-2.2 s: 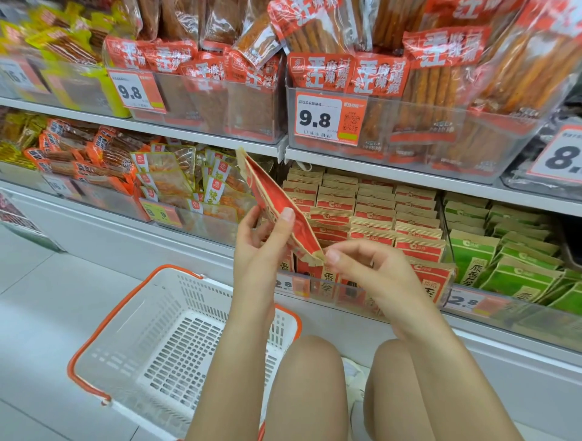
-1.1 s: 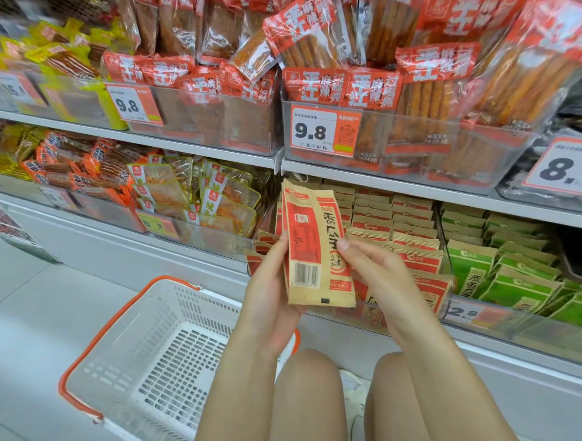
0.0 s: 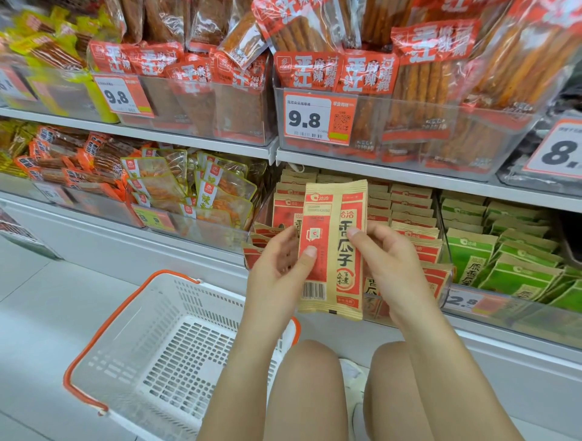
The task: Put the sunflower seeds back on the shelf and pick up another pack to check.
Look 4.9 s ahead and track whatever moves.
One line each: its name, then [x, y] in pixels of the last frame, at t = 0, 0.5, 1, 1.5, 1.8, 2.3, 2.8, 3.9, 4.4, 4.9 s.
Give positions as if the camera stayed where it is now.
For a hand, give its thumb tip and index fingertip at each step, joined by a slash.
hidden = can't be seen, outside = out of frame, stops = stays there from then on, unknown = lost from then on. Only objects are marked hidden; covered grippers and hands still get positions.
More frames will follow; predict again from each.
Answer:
red and tan sunflower seed pack: [332, 248] [329, 250] [337, 255] [294, 226] [297, 231] [284, 235] [303, 234] [270, 199] [272, 213] [274, 216]
left hand: [315, 250]/[306, 225] [356, 294]/[304, 216] [347, 292]/[316, 223] [314, 248]/[288, 212] [322, 257]/[282, 212] [300, 247]/[303, 235] [294, 252]/[298, 226] [268, 234]/[276, 227] stops
right hand: [349, 228]/[339, 227] [346, 211]/[336, 216] [351, 207]/[343, 208] [324, 285]/[319, 278] [322, 284]/[319, 281] [295, 302]/[290, 302] [336, 216]/[332, 197] [294, 187]/[293, 189] [300, 208]/[298, 214] [294, 190]/[295, 197]

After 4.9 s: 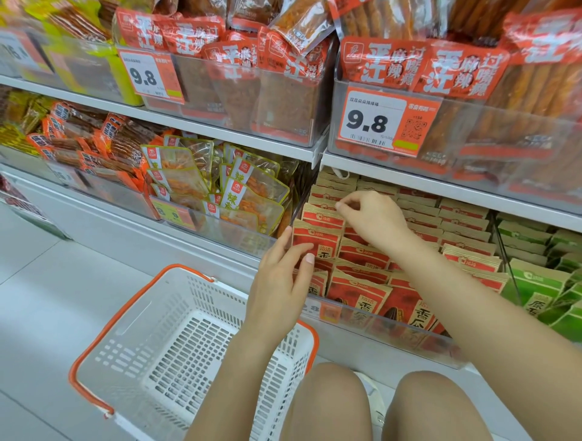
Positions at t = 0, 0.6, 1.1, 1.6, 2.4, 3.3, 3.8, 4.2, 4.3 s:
red and tan sunflower seed pack: [316, 242] [314, 241] [366, 193] [420, 342] [434, 383] [420, 352] [435, 382] [429, 378] [431, 375]
left hand: [310, 253]/[314, 241] [307, 253]/[315, 249] [302, 249]/[306, 239] [346, 279]/[355, 268] [349, 306]/[364, 293] [396, 346]/[384, 293] [381, 384]/[374, 288] [375, 378]/[368, 302] [384, 365]/[367, 297]
right hand: [336, 200]/[335, 206] [318, 229]/[330, 228] [381, 165]/[379, 175] [388, 218]/[389, 219] [416, 323]/[389, 302] [380, 318]/[391, 288] [392, 235]/[380, 241] [398, 232]/[380, 241] [401, 232]/[383, 240]

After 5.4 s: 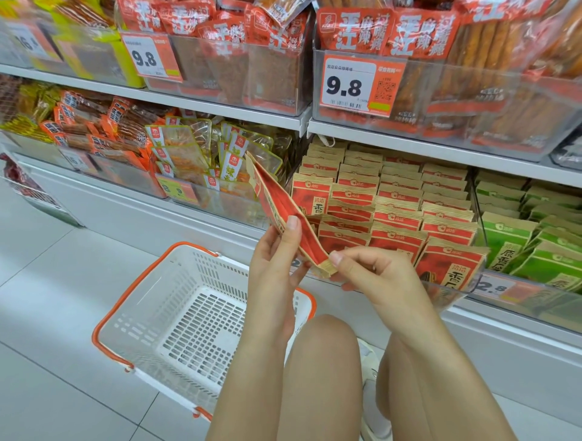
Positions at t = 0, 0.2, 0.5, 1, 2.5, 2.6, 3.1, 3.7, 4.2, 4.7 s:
red and tan sunflower seed pack: [288, 216] [286, 223] [322, 238] [330, 238] [349, 249] [345, 249] [304, 220] [305, 228] [323, 231] [340, 246]
left hand: [297, 215]/[302, 222] [288, 222]/[314, 229] [297, 237]/[327, 228] [301, 233]/[323, 231] [358, 291]/[340, 233] [358, 285]/[338, 229] [330, 249]/[317, 224] [342, 243]/[338, 242] [320, 256]/[316, 232] [327, 253]/[332, 240]
right hand: [328, 254]/[321, 262] [328, 255]/[316, 246] [354, 237]/[335, 229] [360, 240]/[347, 230] [361, 189]/[354, 192] [357, 198]/[349, 200] [331, 279]/[329, 275] [330, 285]/[324, 290] [359, 248]/[358, 226] [358, 256]/[355, 241]

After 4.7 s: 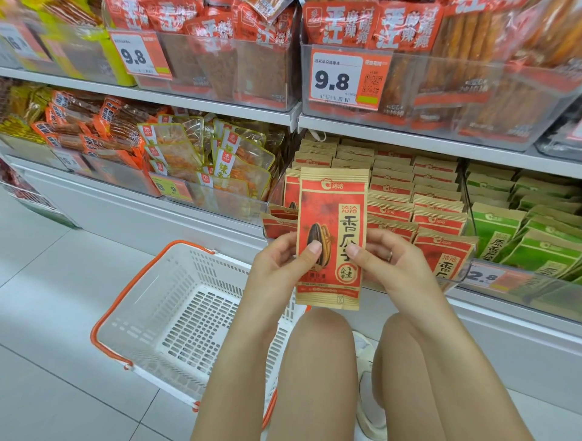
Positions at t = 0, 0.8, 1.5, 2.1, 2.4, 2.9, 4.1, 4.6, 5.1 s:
red and tan sunflower seed pack: [331, 238] [325, 91] [292, 183] [294, 184] [295, 194] stops
red and tan sunflower seed pack: [283, 212] [283, 212] [283, 212] [283, 212] [283, 212] [285, 194] [311, 227] [334, 232] [325, 234]
left hand: [318, 245]/[323, 232] [279, 198]/[284, 187] [290, 212]/[295, 208] [291, 216]/[289, 198] [291, 221]/[290, 205] [287, 224]/[286, 207] [302, 234]/[312, 228] [305, 238]/[322, 233] [344, 271]/[321, 222]
right hand: [348, 247]/[346, 233] [376, 64]/[367, 68] [304, 161]/[303, 165] [308, 177]/[315, 182] [287, 180]/[296, 184] [291, 174]/[303, 185] [339, 227]/[324, 227] [358, 231]/[348, 230] [330, 238]/[338, 226]

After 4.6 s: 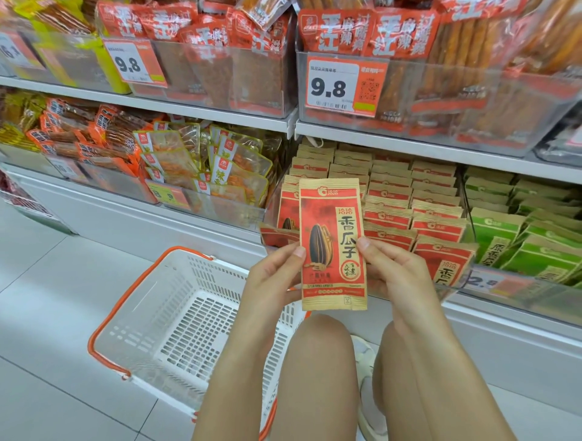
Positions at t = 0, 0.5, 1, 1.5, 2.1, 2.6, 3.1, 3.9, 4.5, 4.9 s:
red and tan sunflower seed pack: [332, 244] [323, 246] [325, 255] [332, 258] [285, 223] [286, 230] [289, 222] [337, 262] [330, 279] [358, 249]
left hand: [303, 248]/[321, 243] [343, 283]/[319, 231] [338, 284]/[329, 240] [330, 277]/[332, 247] [300, 239]/[304, 229] [290, 238]/[302, 235] [295, 237]/[280, 218] [330, 256]/[332, 233] [319, 223]/[329, 226] [323, 228]/[333, 229]
right hand: [357, 241]/[346, 239] [329, 248]/[336, 235] [336, 200]/[333, 211] [343, 200]/[333, 210] [324, 270]/[315, 265] [325, 273]/[312, 282] [328, 260]/[325, 247] [331, 261]/[338, 223] [334, 275]/[320, 246] [359, 247]/[364, 220]

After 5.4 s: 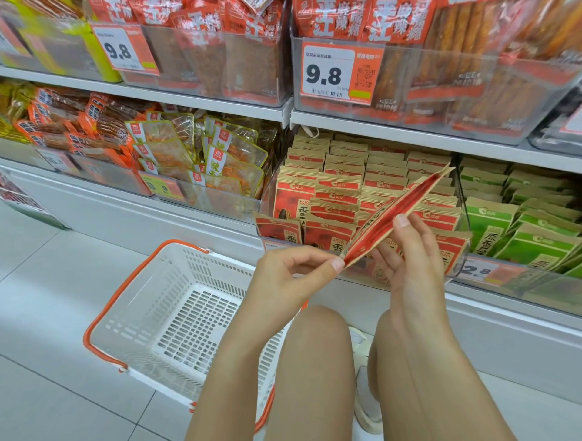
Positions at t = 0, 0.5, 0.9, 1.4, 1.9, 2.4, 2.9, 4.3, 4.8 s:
red and tan sunflower seed pack: [393, 216] [388, 221] [386, 222] [386, 219] [331, 227] [336, 219] [314, 115] [286, 200] [289, 178]
red and tan sunflower seed pack: [278, 230] [278, 230] [278, 230] [278, 230] [278, 230] [278, 230] [278, 230] [278, 230] [277, 205]
left hand: [339, 260]/[346, 264] [327, 253]/[337, 263] [326, 253]/[336, 262] [344, 255]/[341, 240] [321, 242]/[325, 221] [321, 238]/[321, 214] [267, 209]/[265, 196] [261, 209]/[265, 196] [253, 189]/[260, 183]
right hand: [389, 214]/[401, 205] [392, 222]/[392, 204] [390, 221]/[395, 203] [379, 219]/[396, 205] [354, 238]/[352, 220] [357, 230]/[351, 217] [341, 110]/[342, 106] [304, 185]/[304, 190] [299, 167]/[298, 171]

